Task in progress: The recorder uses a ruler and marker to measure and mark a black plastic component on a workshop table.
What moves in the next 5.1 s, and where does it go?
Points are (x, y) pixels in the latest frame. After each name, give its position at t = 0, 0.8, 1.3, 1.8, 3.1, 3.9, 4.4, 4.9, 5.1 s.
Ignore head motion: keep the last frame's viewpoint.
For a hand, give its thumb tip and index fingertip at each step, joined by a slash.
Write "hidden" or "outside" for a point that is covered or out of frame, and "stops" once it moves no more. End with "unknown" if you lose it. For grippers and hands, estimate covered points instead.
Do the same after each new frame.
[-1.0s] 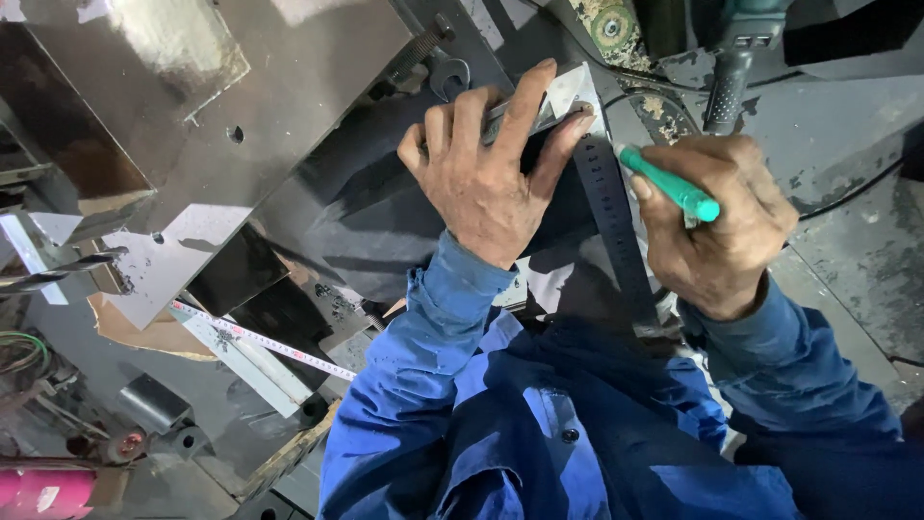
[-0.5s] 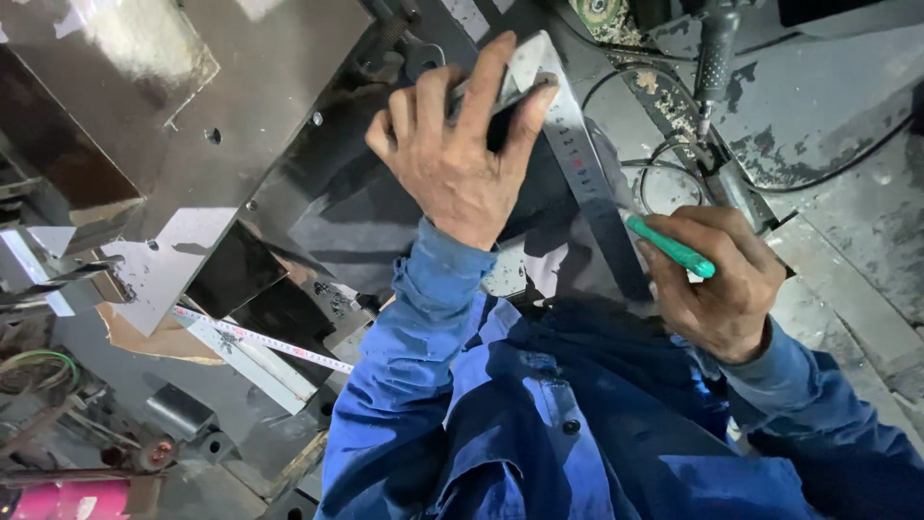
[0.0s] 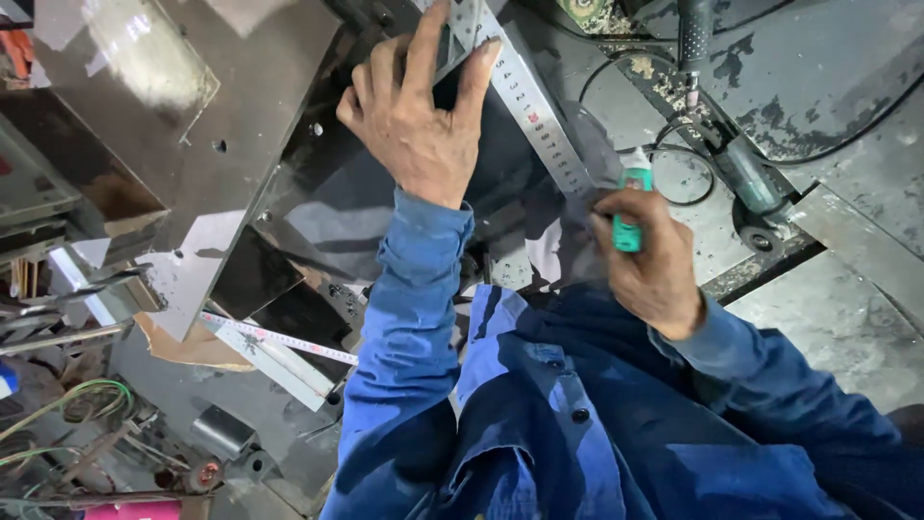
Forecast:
metal try square ruler: (511, 84) (466, 251) (212, 519) (186, 384) (131, 318) stops
green marker pen: (631, 202) (604, 351) (377, 452) (306, 346) (319, 286) (448, 304) outside hidden hidden
long black plastic block: (433, 181) (433, 181) (433, 181) (433, 181) (433, 181) (433, 181) (433, 181) (408, 133) (393, 134)
left hand: (495, 53)/(441, 5) (440, 344)/(408, 310) (270, 517)/(275, 492) (211, 393)/(226, 382) (312, 287)/(297, 285) (447, 336)/(433, 317) (290, 216)/(253, 200) (285, 209)/(247, 182) (279, 220)/(238, 197)
right hand: (601, 218)/(614, 200) (566, 379)/(587, 369) (397, 490)/(367, 457) (301, 373)/(297, 343) (447, 346)/(436, 322) (462, 322)/(454, 294) outside outside (496, 18)/(480, 6)

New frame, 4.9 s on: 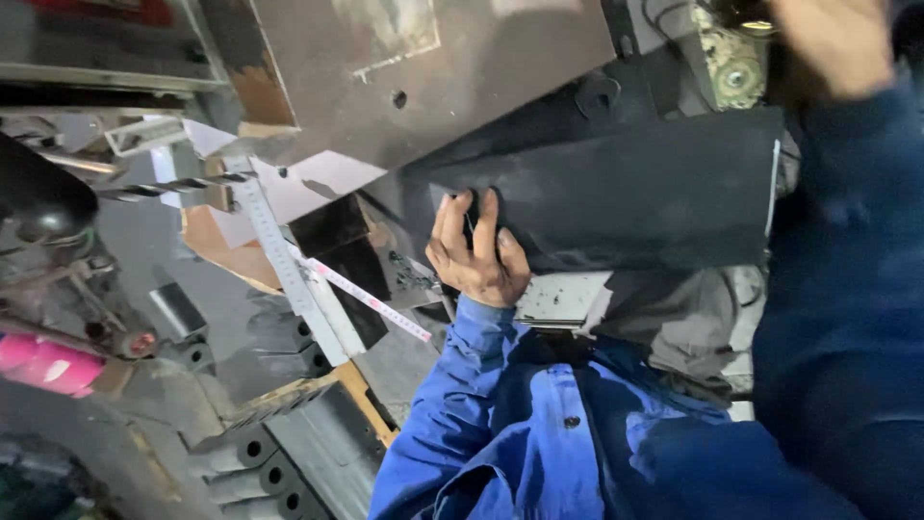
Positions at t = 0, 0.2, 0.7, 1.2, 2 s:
long black plastic block: (606, 195) (597, 190) (627, 163) (585, 173) (602, 180)
left hand: (503, 235)/(490, 197) (497, 245)/(481, 211) (493, 272)/(425, 241) (521, 354)/(443, 273) (457, 229)/(466, 188)
right hand: (815, 9)/outside (811, 178)/(791, 152) (702, 258)/(752, 247) (575, 361)/(522, 292) (654, 338)/(707, 284)

